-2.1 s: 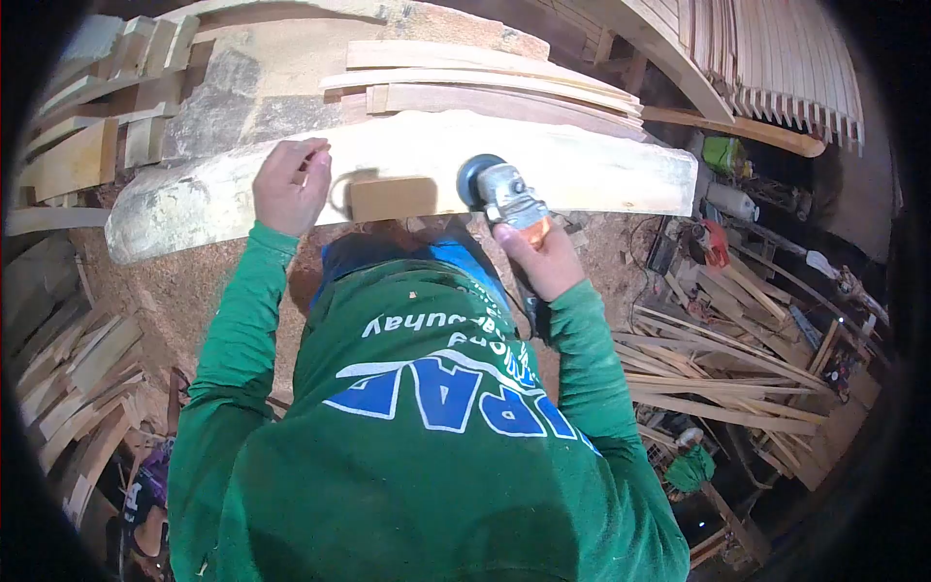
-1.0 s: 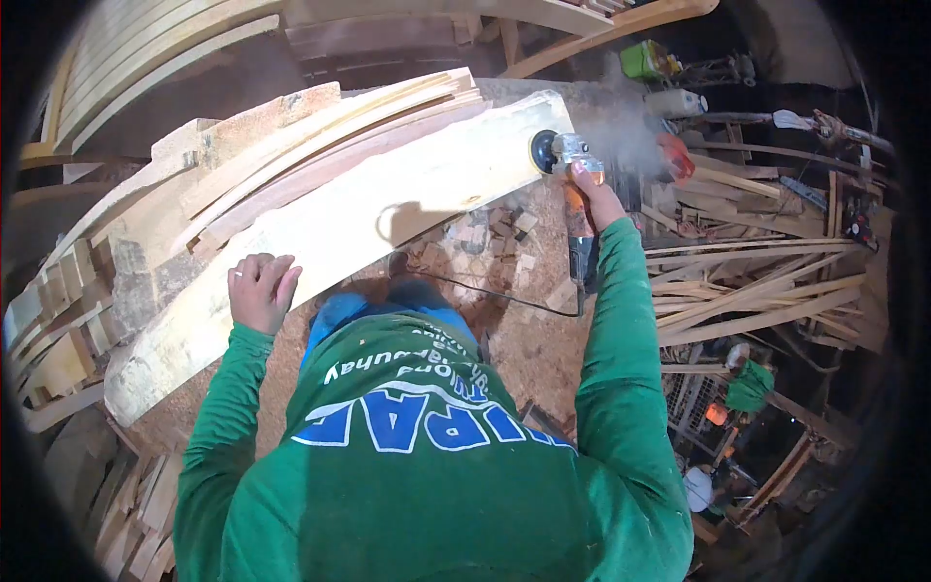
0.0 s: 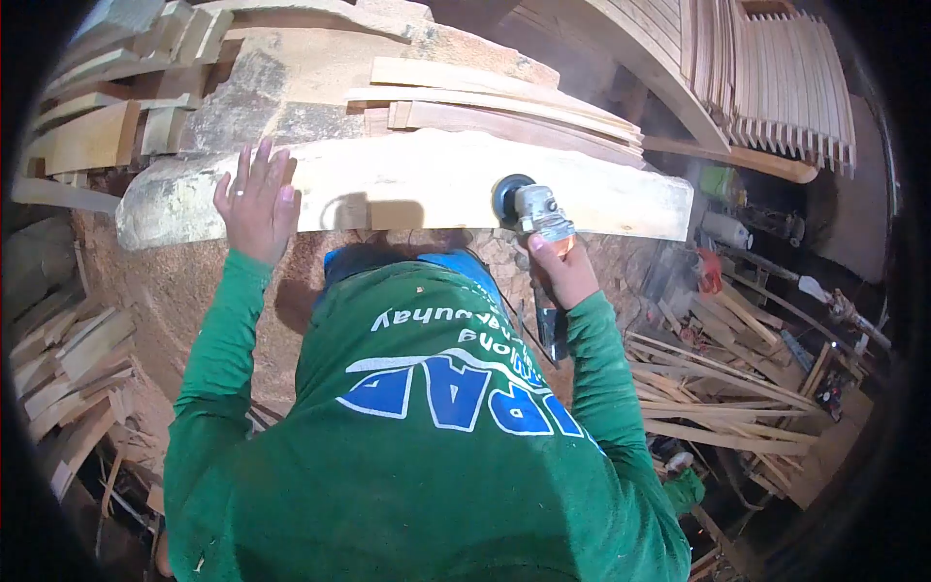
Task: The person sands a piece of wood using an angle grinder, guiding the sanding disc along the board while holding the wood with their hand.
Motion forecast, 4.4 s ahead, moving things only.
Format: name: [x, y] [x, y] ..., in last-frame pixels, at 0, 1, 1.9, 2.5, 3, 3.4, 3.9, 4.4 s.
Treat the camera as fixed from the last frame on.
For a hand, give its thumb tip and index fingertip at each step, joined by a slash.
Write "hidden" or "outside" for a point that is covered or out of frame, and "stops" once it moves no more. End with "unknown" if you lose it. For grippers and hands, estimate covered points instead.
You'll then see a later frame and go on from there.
orange and silver angle grinder: [544, 226] [570, 242] [688, 300] [684, 303] [692, 279] [666, 263] [573, 233] [403, 219]
pale thin wooden slat: [458, 194] [544, 207] [650, 54] [683, 48] stops
pinkish thin wooden slat: [498, 100] [498, 100] [507, 102] [514, 103] [522, 74] [539, 198] [484, 197] [458, 195]
left hand: [286, 188]/[285, 152] [441, 237]/[449, 194] [707, 123]/[679, 100] [551, 110]/[532, 97] [584, 74]/[554, 76] [551, 210]/[562, 189] [384, 218]/[370, 175] [268, 181]/[257, 162]
right hand: [531, 241]/[529, 238] [561, 259]/[560, 249] [676, 307]/[671, 300] [672, 306]/[669, 300] [671, 288]/[674, 277] [656, 279]/[648, 269] [560, 248]/[559, 242] [389, 252]/[414, 234]

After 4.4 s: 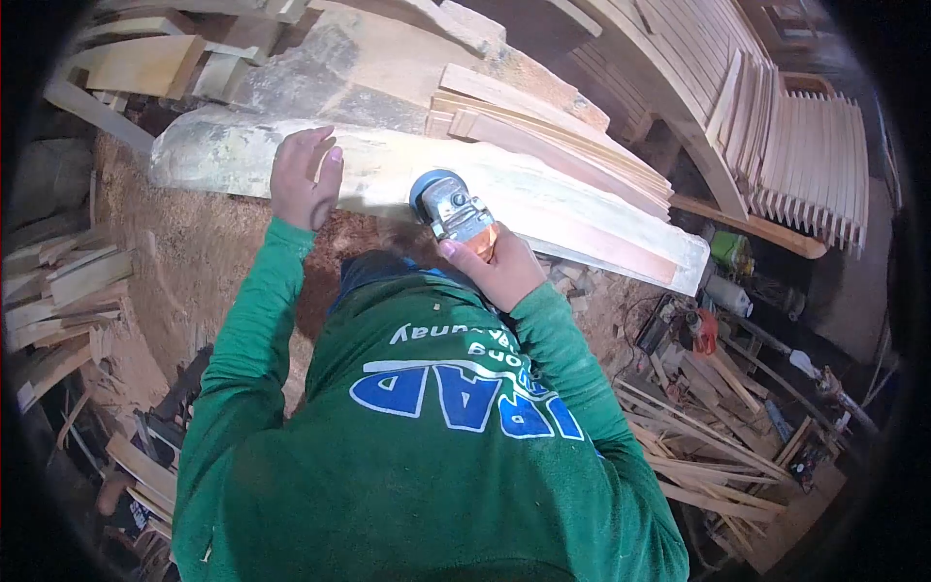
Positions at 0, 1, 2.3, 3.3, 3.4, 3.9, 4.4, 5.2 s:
orange and silver angle grinder: [461, 221] [573, 259] [673, 295] [475, 222] [452, 214] [560, 240] [657, 279] [661, 295]
pinkish thin wooden slat: [502, 212] [536, 222] [606, 244] [508, 215] [506, 215] [537, 216] [594, 237] [599, 246]
left hand: [336, 152]/[328, 130] [454, 199]/[457, 181] [549, 236]/[562, 228] [352, 191]/[352, 182] [347, 191]/[347, 182] [432, 207]/[436, 188] [529, 243]/[542, 222] [553, 260]/[590, 240]
right hand: [445, 248]/[465, 238] [557, 274]/[557, 265] [675, 296]/[659, 298] [457, 247]/[472, 229] [431, 242]/[454, 224] [540, 256]/[542, 244] [652, 282]/[639, 286] [656, 303]/[643, 299]

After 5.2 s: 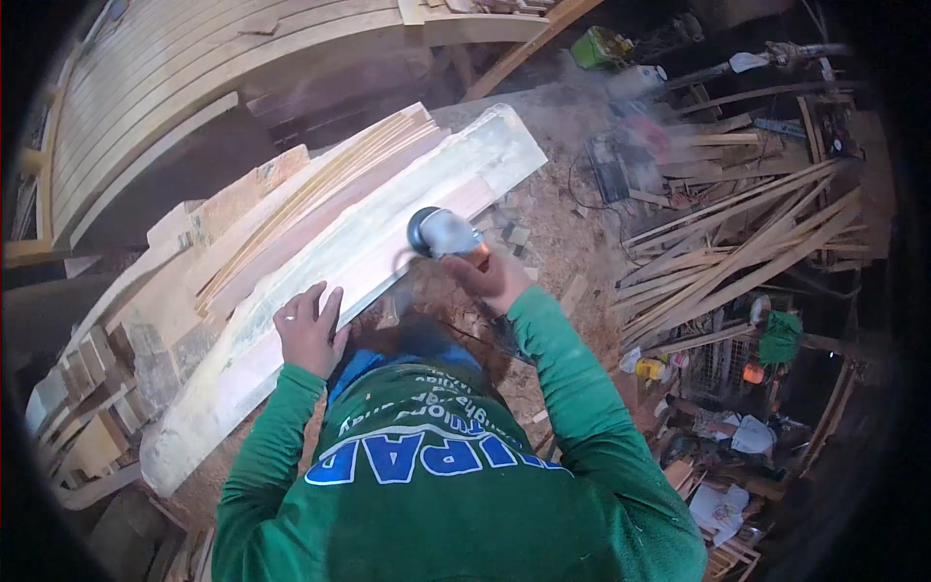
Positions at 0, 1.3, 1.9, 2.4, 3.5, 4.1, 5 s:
orange and silver angle grinder: [458, 243] [353, 291] [234, 394] [309, 327] [257, 368] [275, 361] [498, 181]
pinkish thin wooden slat: [371, 268] [309, 309] [256, 359] [263, 344] [260, 353] [269, 339] [371, 243]
left hand: [342, 332]/[340, 291] [236, 375]/[221, 367] [182, 417]/[178, 412] [240, 394]/[216, 372] [178, 394]/[173, 392] [214, 390]/[208, 386] [320, 297]/[307, 293]
right hand: [447, 268]/[455, 260] [348, 318]/[365, 296] [235, 429]/[263, 385] [299, 359]/[322, 329] [254, 400]/[275, 371] [265, 394]/[294, 358] [481, 183]/[489, 200]

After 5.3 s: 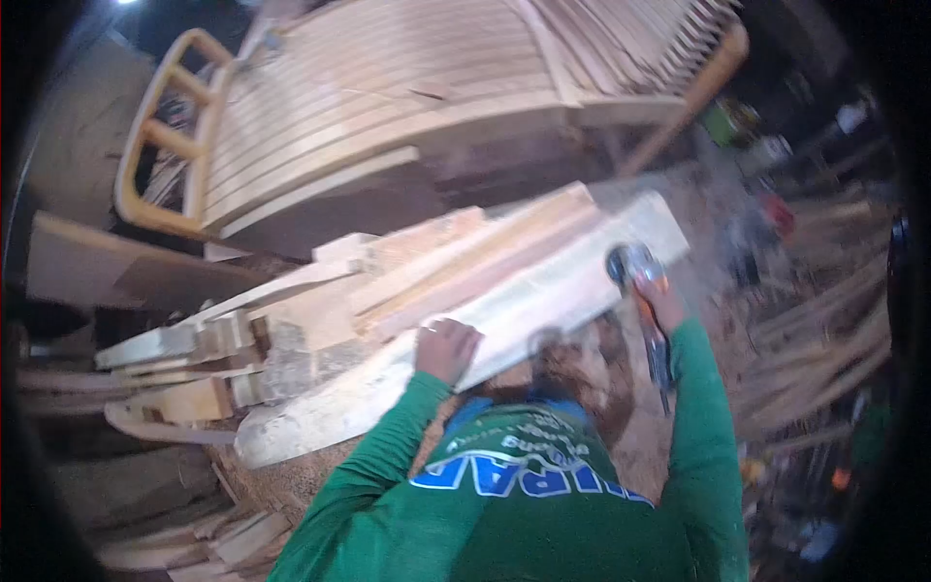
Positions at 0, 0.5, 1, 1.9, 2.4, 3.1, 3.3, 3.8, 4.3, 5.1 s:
orange and silver angle grinder: [644, 276] [488, 348] [413, 388] [485, 364] [615, 284] [623, 284] [554, 328] [405, 406] [452, 395] [667, 273]
pinkish thin wooden slat: [524, 313] [481, 336] [415, 377] [470, 346] [528, 316] [525, 318] [493, 332] [424, 376] [446, 367] [539, 312]
left hand: [478, 337]/[469, 335] [383, 367]/[373, 363] [305, 394]/[299, 389] [412, 384]/[407, 373] [474, 357]/[475, 341] [469, 353]/[471, 340] [421, 355]/[420, 343] [296, 402]/[288, 391] [360, 399]/[353, 386] [468, 375]/[461, 349]
right hand: [636, 277]/[640, 268] [475, 364]/[490, 353] [400, 412]/[427, 393] [469, 386]/[487, 371] [602, 295]/[610, 304] [612, 293]/[619, 301] [539, 345]/[555, 341] [393, 434]/[428, 406] [438, 421]/[463, 405] [658, 272]/[653, 282]

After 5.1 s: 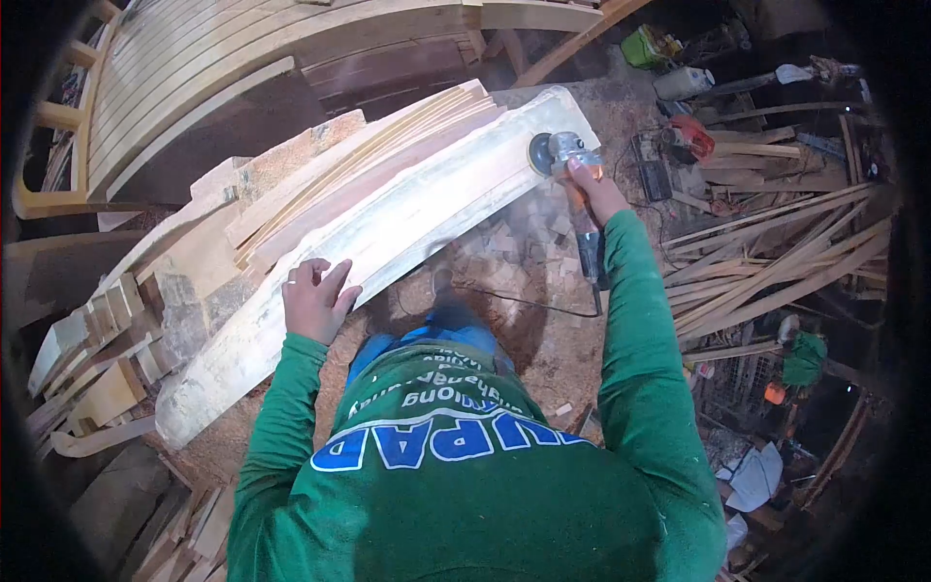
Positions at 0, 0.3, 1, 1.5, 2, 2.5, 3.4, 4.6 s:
orange and silver angle grinder: [577, 167] [520, 199] [315, 328] [293, 347] [484, 210] [589, 160] [573, 195] [272, 339]
pinkish thin wooden slat: [429, 212] [407, 233] [307, 306] [301, 312] [401, 238] [456, 200] [419, 221] [288, 312]
left hand: [356, 294]/[344, 264] [333, 300]/[327, 278] [202, 359]/[187, 346] [225, 371]/[213, 357] [359, 312]/[354, 276] [404, 278]/[411, 235] [390, 252]/[384, 232] [204, 374]/[196, 366]
right hand: [567, 164]/[561, 177] [508, 209]/[514, 207] [305, 361]/[332, 335] [284, 379]/[314, 342] [469, 227]/[484, 227] [582, 163]/[583, 179] [570, 210]/[563, 207] [266, 372]/[299, 331]

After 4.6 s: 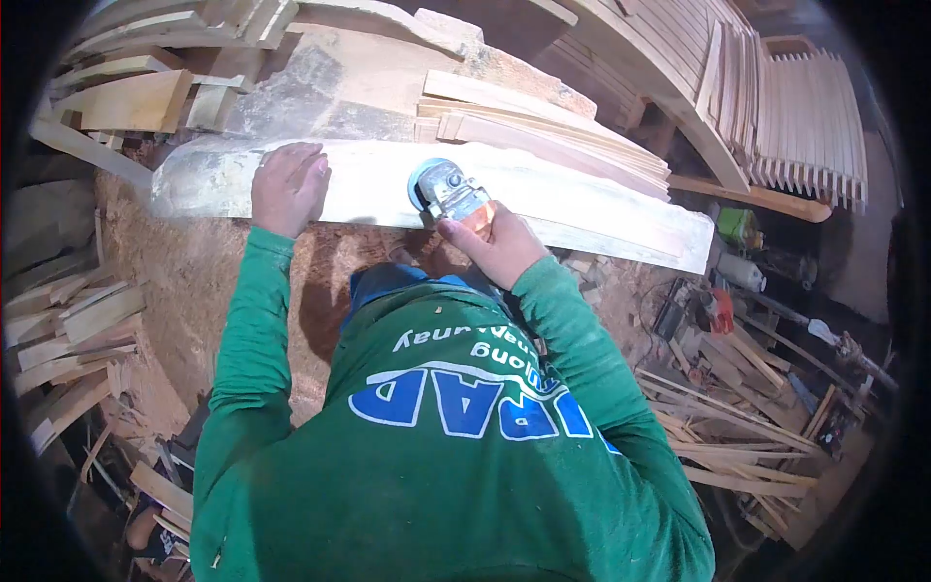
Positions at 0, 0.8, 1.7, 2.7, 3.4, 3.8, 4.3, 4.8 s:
orange and silver angle grinder: [460, 204] [632, 257] [638, 259] [533, 219] [685, 341] [678, 333] stops
pinkish thin wooden slat: [492, 196] [579, 213] [574, 211] [554, 206] [594, 225] [590, 236] [604, 242] [606, 240]
left hand: [320, 165]/[316, 149] [478, 205]/[488, 182] [469, 188]/[468, 174] [430, 177]/[439, 148] [503, 236]/[519, 218] [515, 251]/[520, 241] [525, 250]/[539, 241] [536, 242]/[547, 224]
right hand: [444, 228]/[473, 219] [619, 266]/[616, 268] [630, 268]/[621, 276] [518, 234]/[523, 234] [671, 337]/[668, 335] [661, 335]/[658, 332] stops

